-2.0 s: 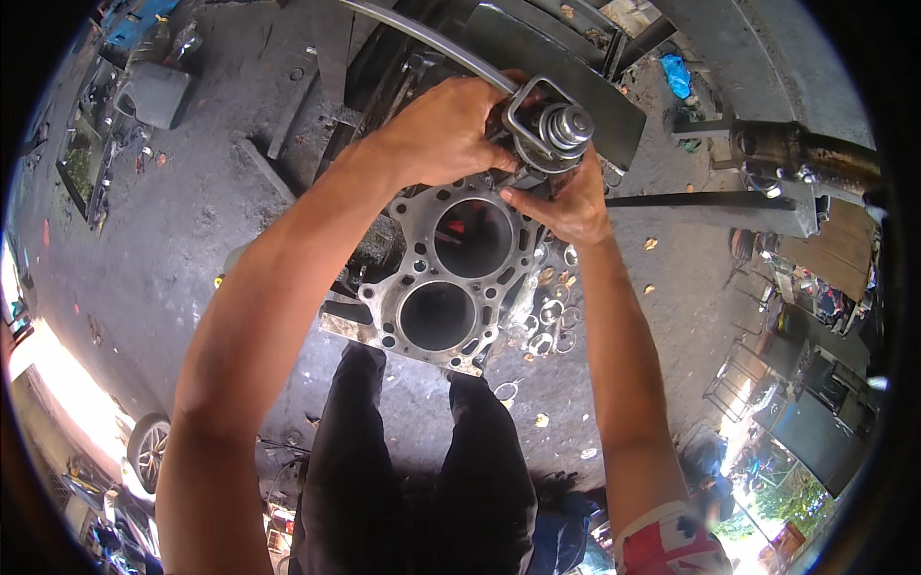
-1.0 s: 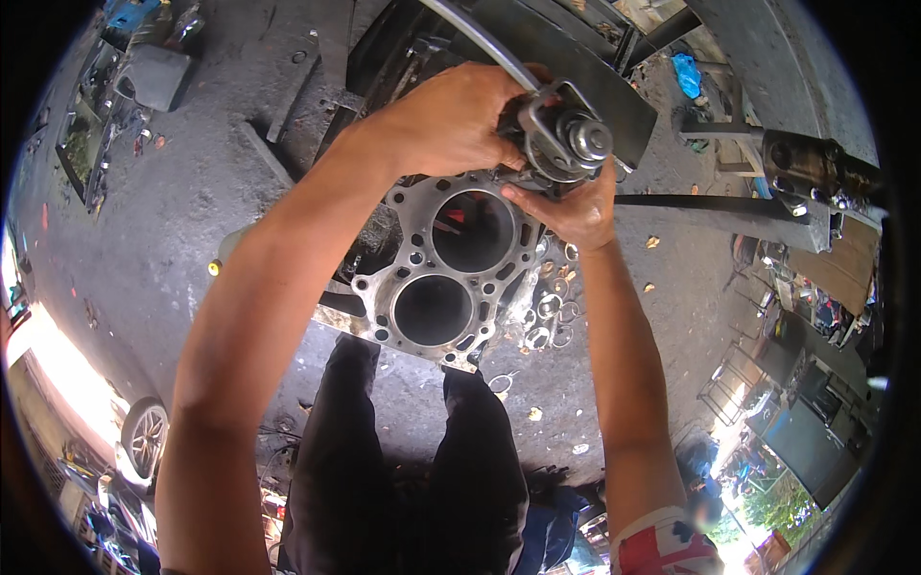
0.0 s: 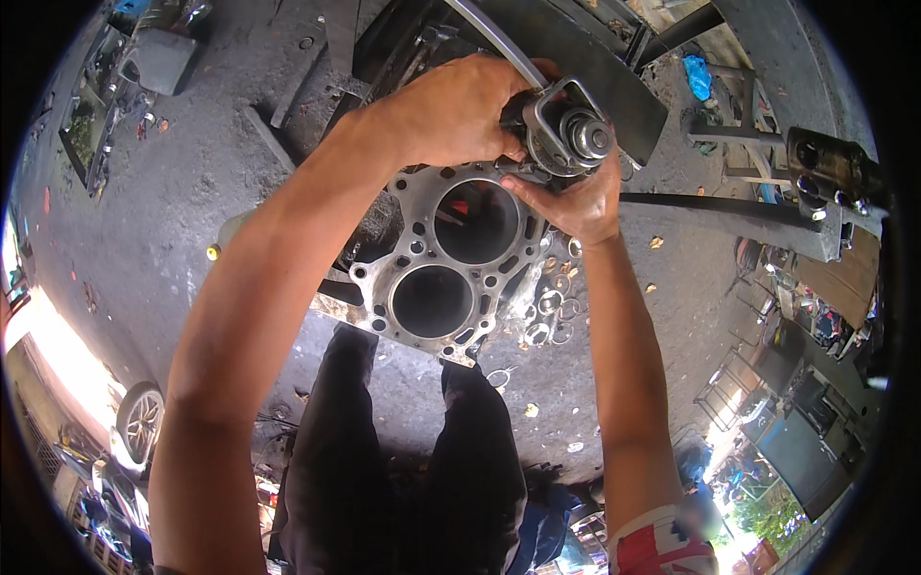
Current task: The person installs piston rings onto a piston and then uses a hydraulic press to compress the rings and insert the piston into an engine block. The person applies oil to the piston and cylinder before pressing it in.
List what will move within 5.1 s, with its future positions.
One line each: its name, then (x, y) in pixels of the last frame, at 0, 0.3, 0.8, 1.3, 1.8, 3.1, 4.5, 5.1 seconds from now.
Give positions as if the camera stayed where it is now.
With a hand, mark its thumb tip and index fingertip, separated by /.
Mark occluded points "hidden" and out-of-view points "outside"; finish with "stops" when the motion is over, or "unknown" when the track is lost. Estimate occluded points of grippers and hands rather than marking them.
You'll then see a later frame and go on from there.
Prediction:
metal cylinder honing tool: (567, 132) (557, 131) (629, 94) (555, 144) (549, 139) (530, 161) (573, 177) (568, 165)
long steel drive shaft with universal joint: (838, 167) (838, 167) (838, 167) (838, 167) (838, 167) (823, 95) hidden hidden
left hand: (514, 150)/(550, 90) (511, 133)/(524, 87) (649, 152)/(618, 128) (638, 192)/(636, 159) (649, 177)/(644, 128) (642, 181)/(635, 135) (639, 147)/(631, 121) (420, 191)/(376, 166)
right hand: (507, 187)/(563, 99) (508, 182)/(563, 101) (519, 177)/(541, 125) (613, 163)/(655, 143) (627, 143)/(647, 113) (820, 176)/(769, 140) (825, 155)/(752, 172) (808, 136)/(754, 186)

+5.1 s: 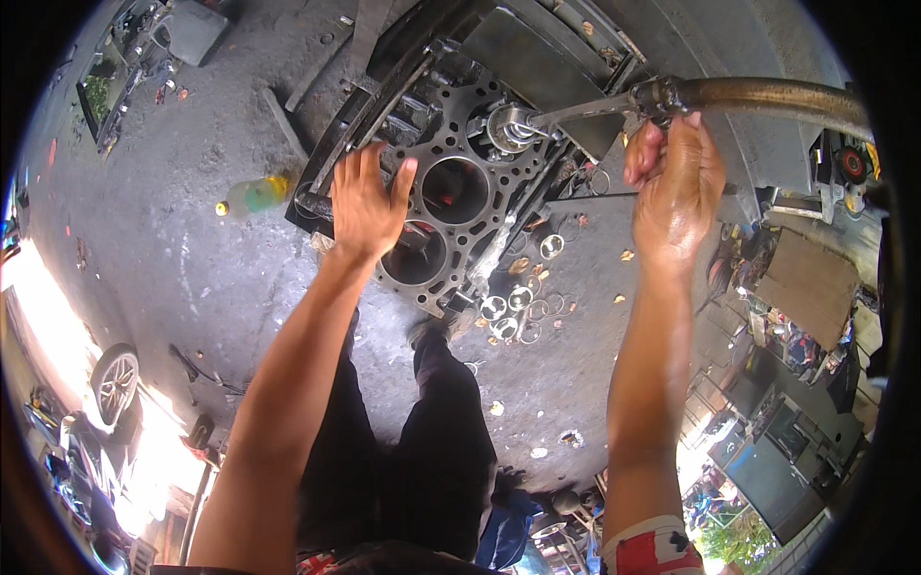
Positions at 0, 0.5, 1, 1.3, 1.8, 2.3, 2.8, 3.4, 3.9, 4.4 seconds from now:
left hand: (414, 160)/(383, 140) (421, 179)/(383, 156) (424, 178)/(382, 155) (423, 178)/(381, 154) (424, 180)/(382, 154) (424, 180)/(382, 155) (427, 182)/(386, 158) (429, 183)/(388, 159) (428, 183)/(386, 158) (239, 208)/(218, 207)
right hand: (692, 103)/(651, 143) (533, 134)/(533, 101) (517, 131)/(524, 93) (524, 128)/(529, 91) (512, 144)/(531, 108) (521, 138)/(533, 106) (526, 139)/(542, 115) (534, 141)/(538, 120) (538, 141)/(533, 116) (556, 145)/(558, 123)

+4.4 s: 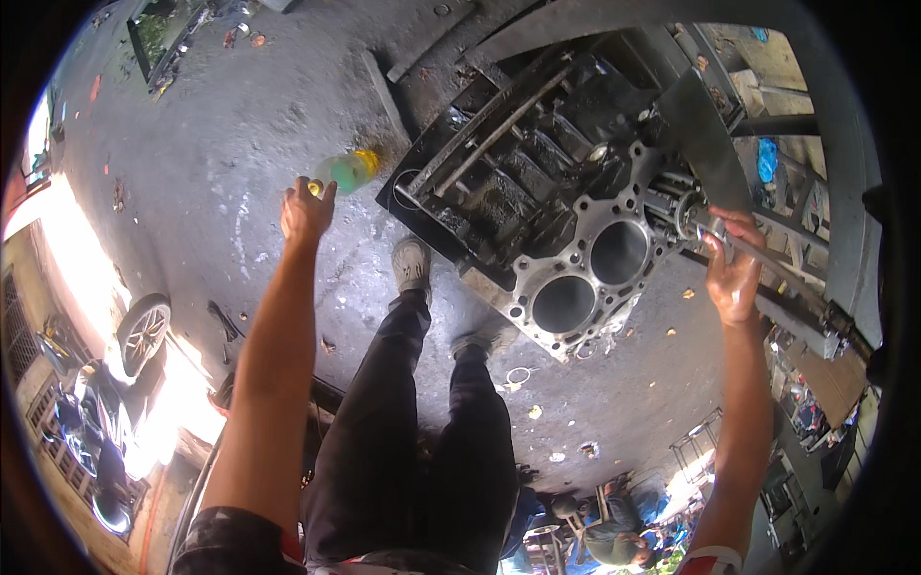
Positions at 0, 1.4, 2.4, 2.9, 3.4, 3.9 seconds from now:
plastic bottle of yellow liquid: (347, 171) (494, 260) (505, 240) (506, 255) (510, 255) (371, 219)
left hand: (330, 186)/(302, 179) (213, 371)/(211, 379) (206, 362)/(202, 366) (216, 351)/(213, 357) (369, 365)/(352, 329) (243, 376)/(215, 323)
right hand: (711, 234)/(728, 224) (543, 423)/(554, 386) (558, 390)/(570, 360) (550, 406)/(566, 376) (529, 428)/(572, 385) (352, 387)/(399, 310)

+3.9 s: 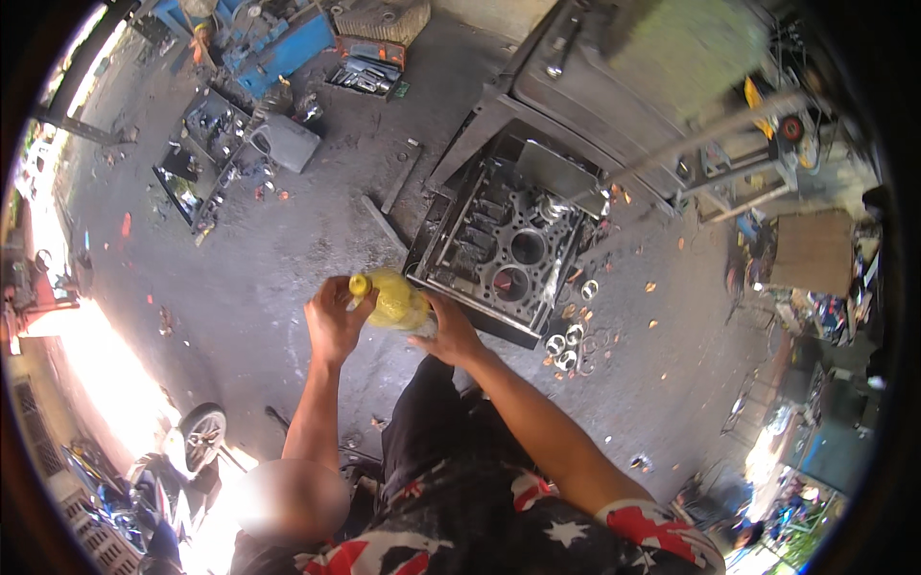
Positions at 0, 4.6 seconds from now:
plastic bottle of yellow liquid: (394, 303) (431, 293)

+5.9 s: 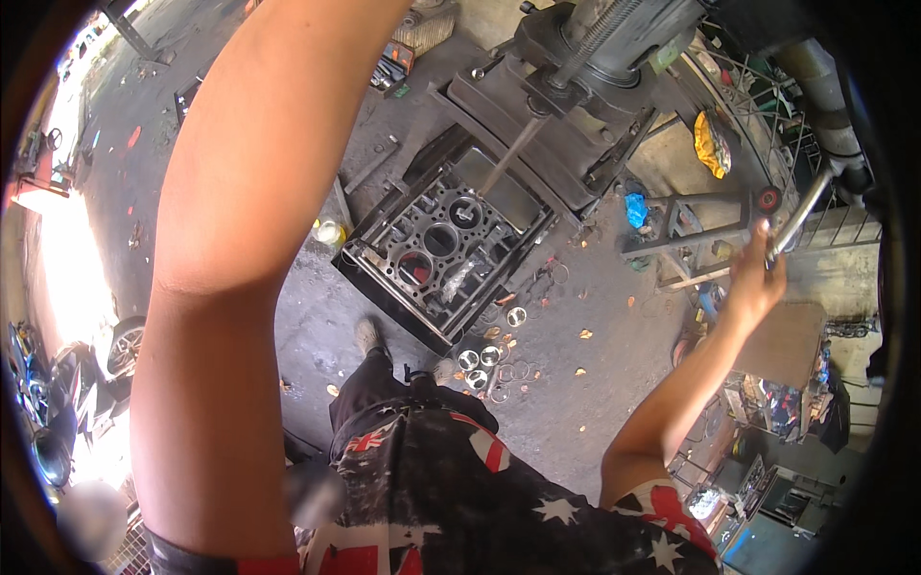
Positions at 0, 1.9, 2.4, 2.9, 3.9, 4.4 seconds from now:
machine feed lever with black knob: (770, 252) hidden (787, 160) (878, 361) (807, 142) hidden

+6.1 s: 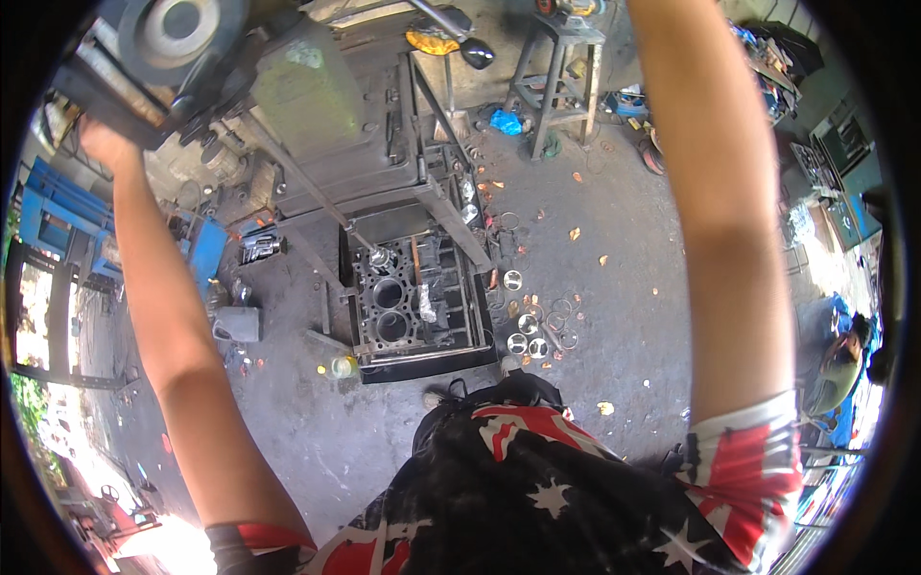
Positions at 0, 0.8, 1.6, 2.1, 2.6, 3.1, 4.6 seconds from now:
plastic bottle of yellow liquid: (341, 369) (341, 369) (341, 369) (341, 369) (341, 369) (341, 369) (420, 423)
dark rectangular metal sheet: (393, 223) (393, 223) (393, 223) (370, 234) (333, 284) (381, 296) (392, 304)
left hand: (115, 97)/(112, 100) (301, 334)/(294, 332) (352, 240)/(345, 233) (339, 246)/(330, 238) (303, 301)/(304, 294) (336, 299)/(337, 308) (349, 304)/(344, 289)

